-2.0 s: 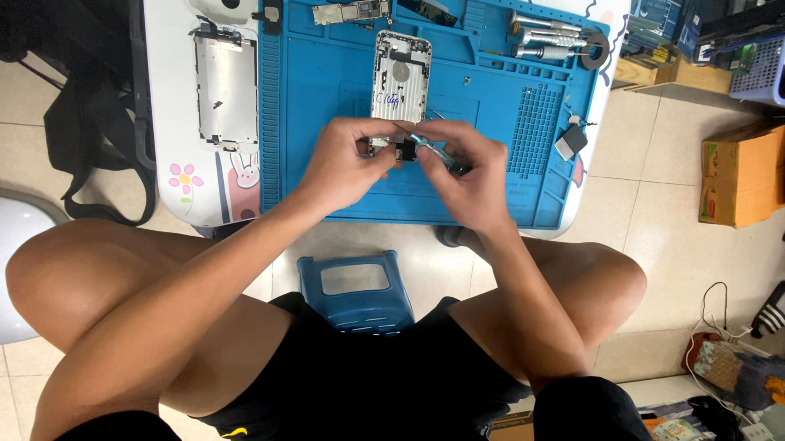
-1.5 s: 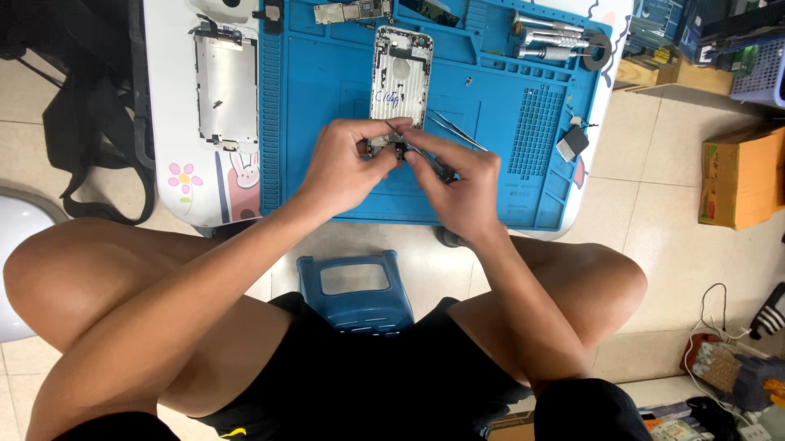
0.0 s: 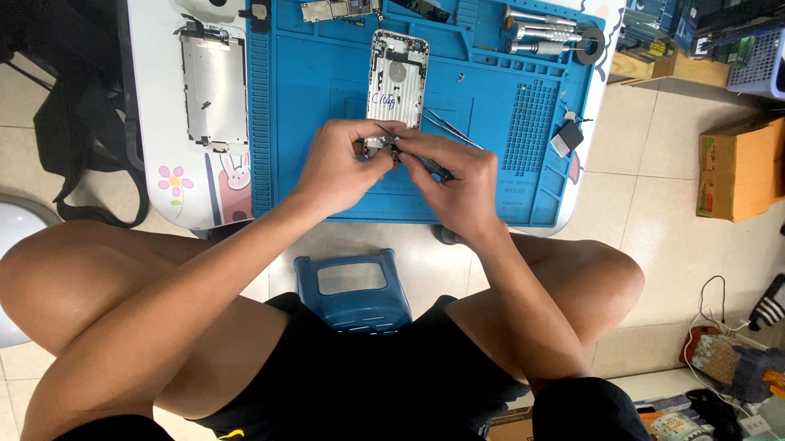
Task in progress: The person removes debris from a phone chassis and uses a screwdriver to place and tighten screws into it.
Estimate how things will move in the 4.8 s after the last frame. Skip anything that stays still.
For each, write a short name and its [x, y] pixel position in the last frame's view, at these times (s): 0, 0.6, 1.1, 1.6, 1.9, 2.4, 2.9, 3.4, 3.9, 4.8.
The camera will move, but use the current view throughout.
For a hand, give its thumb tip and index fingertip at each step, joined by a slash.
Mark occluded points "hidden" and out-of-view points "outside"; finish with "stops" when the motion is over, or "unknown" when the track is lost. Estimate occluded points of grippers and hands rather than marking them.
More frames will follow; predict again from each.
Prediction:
light blue precision screwdriver: [428, 163] [428, 161] [431, 153] [440, 154] [435, 148] [431, 148] [432, 149] [431, 150] [431, 150] [475, 112]
left hand: [381, 153]/[404, 129] [382, 152]/[405, 130] [384, 147]/[407, 114] [385, 152]/[409, 126] [389, 155]/[407, 133] [392, 153]/[409, 130] [391, 152]/[409, 128] [390, 153]/[408, 129] [389, 151]/[408, 129] [385, 149]/[398, 113]
right hand: [404, 153]/[395, 142] [407, 149]/[397, 139] [420, 153]/[416, 135] [421, 151]/[418, 139] [422, 145]/[419, 130] [419, 145]/[416, 134] [417, 143]/[413, 131] [417, 143]/[412, 133] [414, 143]/[411, 132] [494, 127]/[466, 132]

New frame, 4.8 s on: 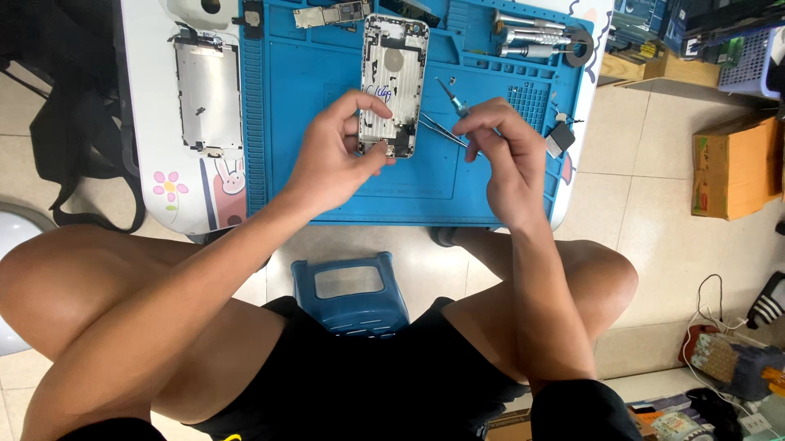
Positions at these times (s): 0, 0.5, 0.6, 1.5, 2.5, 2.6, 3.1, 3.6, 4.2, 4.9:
silver phone chassis: [391, 87] [388, 83] [389, 83] [409, 108] [409, 111] [409, 111] [410, 112] [409, 112] [406, 109] [393, 103]
light blue precision screwdriver: [465, 114] [494, 123] [496, 126] [446, 142] [442, 134] [442, 134] [438, 136] [436, 138] [430, 151] [416, 148]
left hand: [377, 151]/[390, 116] [376, 146]/[387, 110] [377, 147]/[388, 110] [392, 165]/[407, 133] [389, 168]/[402, 134] [390, 169]/[403, 136] [392, 170]/[406, 135] [391, 170]/[405, 135] [391, 172]/[405, 135] [384, 165]/[398, 114]
right hand: [484, 128]/[456, 133] [480, 121]/[480, 106] [465, 128]/[484, 106] [427, 148]/[427, 141] [419, 143]/[425, 142] [418, 143]/[425, 141] [421, 146]/[429, 151] [419, 146]/[428, 147] [406, 155]/[407, 147] [420, 154]/[425, 123]

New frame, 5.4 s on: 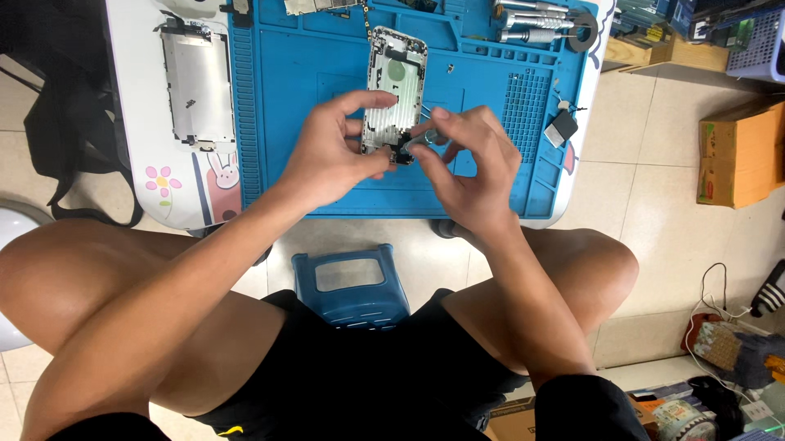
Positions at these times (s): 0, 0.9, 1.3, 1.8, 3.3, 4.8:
silver phone chassis: [394, 93] [377, 51] [369, 48] [376, 50] [376, 41] [430, 77]
left hand: [381, 161]/[395, 105] [367, 114]/[381, 100] [368, 109]/[372, 116] [372, 107]/[373, 127] [380, 102]/[377, 110] [394, 121]/[403, 141]
right hand: [416, 143]/[435, 106] [419, 145]/[422, 143] [412, 154]/[413, 141] [419, 149]/[422, 140] [414, 133]/[425, 135] [419, 135]/[420, 146]

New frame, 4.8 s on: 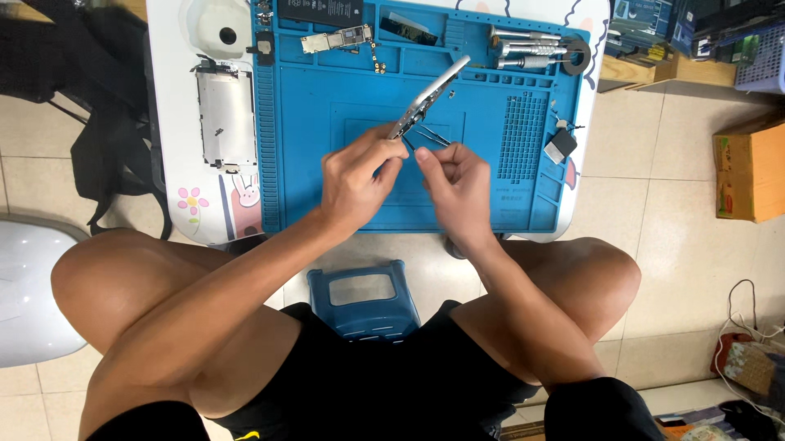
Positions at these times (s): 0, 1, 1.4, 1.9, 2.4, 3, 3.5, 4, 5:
silver phone chassis: [427, 99] [381, 67] [392, 83] [434, 166] [411, 186] [413, 178] [406, 187] stops
light blue precision screwdriver: [421, 157] [589, 105] [594, 111] [556, 106] [549, 104] [546, 115] [471, 139] [463, 132] [469, 135]
left hand: [396, 139]/[404, 158] [398, 134]/[381, 130] [402, 145]/[385, 143] [410, 204]/[418, 176] [384, 219]/[403, 154] [391, 206]/[399, 164] [423, 156]/[428, 140] [410, 152]/[412, 145] [405, 158]/[410, 148]
right hand: [421, 152]/[422, 162] [592, 127]/[583, 83] [586, 104]/[582, 91] [549, 103]/[536, 106] [538, 102]/[532, 105] [538, 109]/[524, 109] [467, 138]/[456, 138] [460, 130]/[447, 135] [463, 133]/[455, 132]

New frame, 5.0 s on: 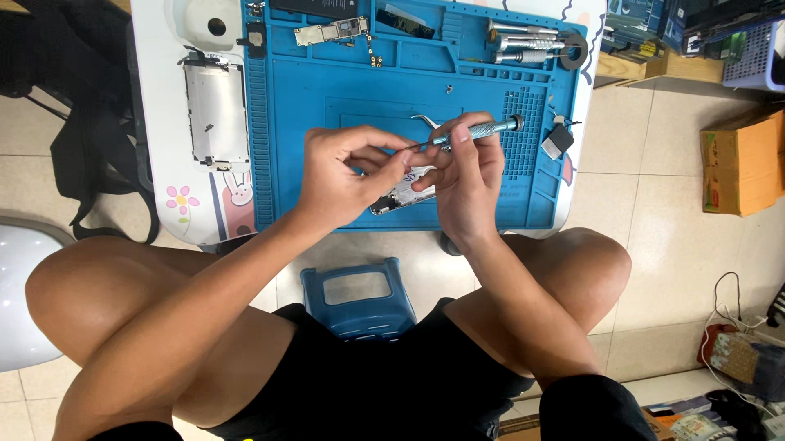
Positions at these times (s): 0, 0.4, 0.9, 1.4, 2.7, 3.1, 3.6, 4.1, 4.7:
silver phone chassis: [404, 190] [404, 190] [404, 190] [404, 190] [411, 189] [425, 184] [421, 161] [419, 161] [388, 166]
light blue precision screwdriver: [471, 132] [477, 139] [474, 151] [468, 157] [506, 129] [504, 127] [492, 123] [483, 131] [447, 155]
left hand: [406, 156]/[411, 145] [400, 149]/[407, 152] [404, 143]/[410, 155] [399, 141]/[402, 162] [390, 210]/[389, 172] [392, 185]/[406, 157] [398, 167]/[397, 120] [400, 146]/[402, 114] [384, 134]/[389, 108]
right hand: [465, 130]/[456, 129] [452, 134]/[450, 137] [508, 142]/[447, 142] [459, 155]/[468, 141] [491, 127]/[516, 119] [490, 128]/[512, 123] [479, 123]/[499, 121] [472, 125]/[486, 123] [424, 148]/[435, 141]

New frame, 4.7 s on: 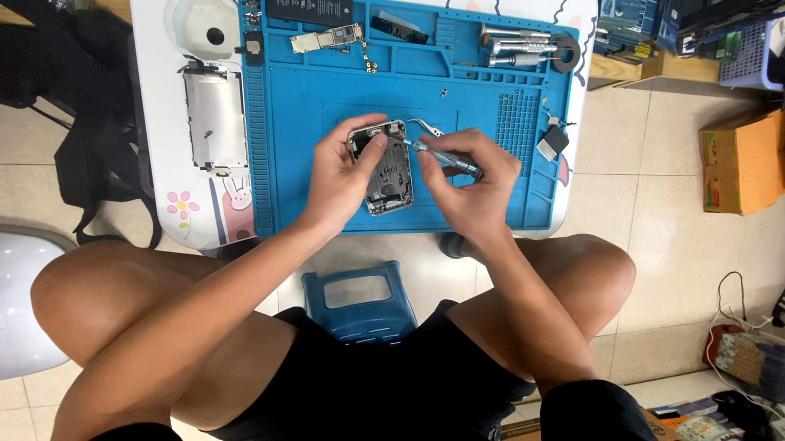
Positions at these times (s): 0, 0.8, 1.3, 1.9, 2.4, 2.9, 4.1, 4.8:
silver phone chassis: [384, 169] [382, 169] [382, 169] [376, 148] [380, 157] stops
light blue precision screwdriver: [442, 157] [429, 162] [428, 164] [429, 168] [431, 176] stops
left hand: [380, 138]/[384, 112] [377, 141]/[383, 119] [378, 142]/[383, 118] [375, 139]/[389, 116] [386, 148]/[401, 125] [390, 152]/[403, 130] stops
right hand: [418, 150]/[429, 144] [412, 158]/[417, 159] [414, 161]/[415, 159] [422, 166]/[431, 160] [426, 164]/[422, 168] [407, 172]/[421, 156] [402, 176]/[423, 158] [406, 171]/[420, 163]

